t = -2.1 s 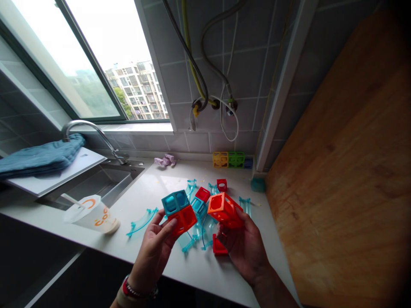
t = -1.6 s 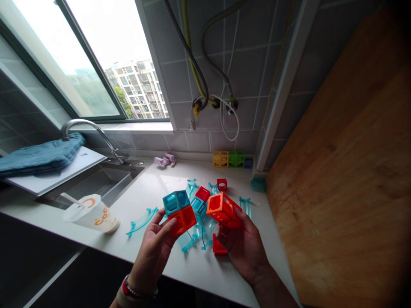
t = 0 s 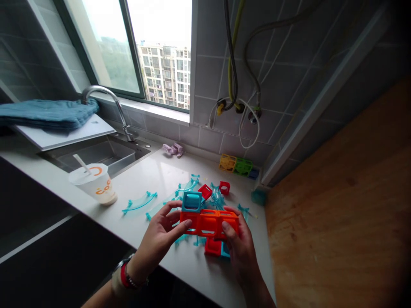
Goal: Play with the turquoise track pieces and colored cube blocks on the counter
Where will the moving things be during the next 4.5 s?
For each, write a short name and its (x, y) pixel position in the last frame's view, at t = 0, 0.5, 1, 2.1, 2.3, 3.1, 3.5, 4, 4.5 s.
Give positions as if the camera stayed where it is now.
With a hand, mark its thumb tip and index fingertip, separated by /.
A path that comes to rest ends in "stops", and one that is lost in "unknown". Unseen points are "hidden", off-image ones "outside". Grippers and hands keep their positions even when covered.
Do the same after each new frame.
orange double cube block: (219, 224) (220, 226) (219, 226) (223, 225) (221, 227) (215, 240) (212, 240) (209, 247) (199, 234)
orange cube block: (189, 222) (192, 226) (192, 230) (195, 222) (192, 223) (182, 231) (180, 228) (177, 235) (166, 225)
turquoise cube block: (192, 202) (192, 206) (192, 208) (197, 201) (195, 201) (189, 208) (187, 206) (186, 211) (174, 203)
left hand: (193, 222)/(186, 207) (192, 232)/(186, 214) (193, 238)/(186, 215) (193, 235)/(180, 207) (194, 234)/(187, 205) (194, 228)/(203, 226) (195, 226)/(206, 223) (193, 232)/(200, 226) (180, 217)/(183, 207)
right hand: (225, 222)/(227, 210) (225, 220)/(226, 208) (225, 220)/(228, 205) (222, 224)/(235, 205) unknown

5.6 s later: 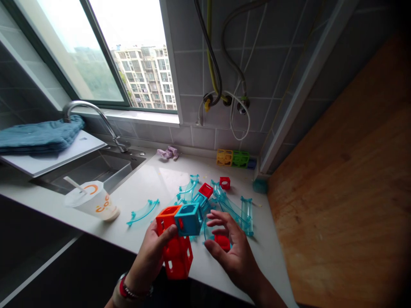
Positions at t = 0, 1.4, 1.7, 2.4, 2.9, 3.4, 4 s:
orange double cube block: (177, 255) (185, 253) (172, 277) (178, 176) (205, 157) (210, 157) (213, 156)
orange cube block: (168, 220) (183, 231) (168, 228) (171, 159) (203, 145) (210, 147) (213, 146)
turquoise cube block: (188, 219) (229, 219) (229, 217) (233, 220) (232, 220) (236, 219) (237, 219)
left hand: (177, 222)/(178, 209) (193, 237)/(187, 215) (164, 220)/(185, 214) (181, 162)/(177, 152) (211, 147)/(203, 139) (213, 150)/(209, 142) (215, 154)/(212, 142)
right hand: (207, 242)/(211, 215) (241, 212)/(231, 209) (241, 215)/(232, 208) (243, 213)/(233, 207) (244, 212)/(231, 208) (246, 211)/(234, 206) (246, 211)/(234, 206)

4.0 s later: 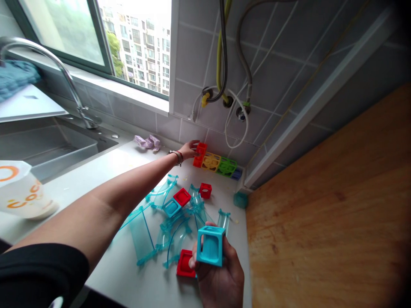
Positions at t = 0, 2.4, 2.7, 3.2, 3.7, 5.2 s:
turquoise cube block: (211, 246) (225, 293) (224, 304) (240, 292) (245, 286) (227, 273)
turquoise cube block: hidden (200, 271) (200, 271) (202, 262) (191, 240) (180, 252)
red cube block: (186, 264) (186, 264) (191, 267) (190, 257) (180, 254) (175, 244)
right hand: (224, 237)/(211, 227) outside/(240, 286) outside/(237, 302) (257, 299)/(240, 287) (260, 291)/(242, 280) (221, 298)/(237, 259)

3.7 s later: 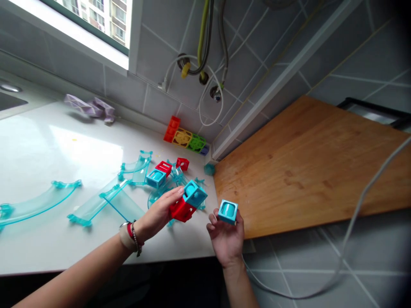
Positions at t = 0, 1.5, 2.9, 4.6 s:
turquoise cube block: (228, 211) (221, 206) (208, 200) (204, 227)
turquoise cube block: (195, 194) (194, 200) (189, 198) (188, 226)
red cube block: (182, 209) (181, 198) (184, 212) (117, 236)
left hand: (187, 189)/(190, 198) (192, 211)/(194, 185) (195, 205)/(189, 189) (112, 237)/(120, 203)
right hand: (236, 210)/(226, 209) (223, 216)/(224, 198) (197, 212)/(202, 200) (200, 234)/(193, 215)

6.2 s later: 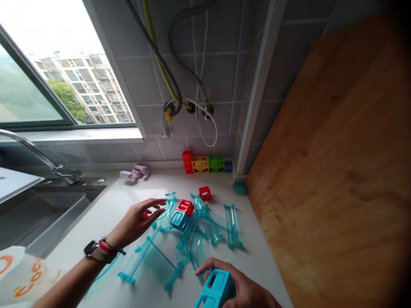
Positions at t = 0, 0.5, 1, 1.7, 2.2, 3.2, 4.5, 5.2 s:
turquoise cube block: (220, 285) (224, 279) (223, 275) (224, 271) (235, 254) (239, 253) (226, 270) (227, 289)
turquoise cube block: (209, 301) (207, 300) (207, 293) (208, 290) (222, 258) (225, 251) (204, 271) (201, 295)
turquoise cube block: (179, 220) (182, 219) (180, 222) (167, 224) (174, 237) (165, 241) (181, 275) (171, 304)
left hand: (163, 210)/(168, 202) (185, 217)/(190, 207) (178, 228)/(197, 209) (171, 219)/(175, 215) (170, 241)/(168, 228) (158, 225)/(165, 210) (184, 296)/(194, 257) outside/(188, 280)
right hand: outside/(203, 275) outside/(203, 267) (228, 305)/(206, 262) (229, 297)/(208, 258) (238, 255)/(224, 238) (242, 247)/(228, 237) (211, 298)/(213, 257) outside/(211, 272)

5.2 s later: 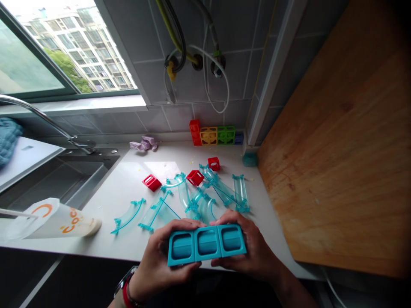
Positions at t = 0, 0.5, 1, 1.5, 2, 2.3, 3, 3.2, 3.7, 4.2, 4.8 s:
turquoise cube block: (232, 240) (227, 250) (227, 253) (233, 246) (231, 247) (238, 240) (183, 157) (179, 148) (181, 149) (182, 147) (186, 142)
turquoise cube block: (207, 243) (202, 254) (200, 256) (207, 250) (206, 252) (213, 239) (171, 147) (174, 139) (178, 143) (179, 140) (184, 135)
turquoise cube block: (182, 247) (174, 260) (172, 261) (180, 256) (179, 258) (186, 239) (157, 136) (170, 129) (175, 134) (175, 133) (180, 129)
left hand: (196, 263)/(196, 231) (190, 275)/(190, 240) (189, 277)/(189, 242) (199, 274)/(195, 240) (199, 278)/(194, 242) (200, 273)/(184, 214) (175, 156)/(171, 151) (180, 144)/(175, 142) (180, 142)/(179, 142) (182, 151)/(176, 142) (187, 145)/(183, 139)
right hand: (215, 268)/(217, 227) (210, 286)/(210, 231) (207, 286)/(209, 234) (218, 286)/(217, 234) (216, 287)/(216, 234) (217, 268)/(223, 225) (236, 214)/(231, 212) (228, 221)/(225, 224) (217, 230)/(217, 232) (215, 232)/(215, 232) (214, 232)/(210, 230)

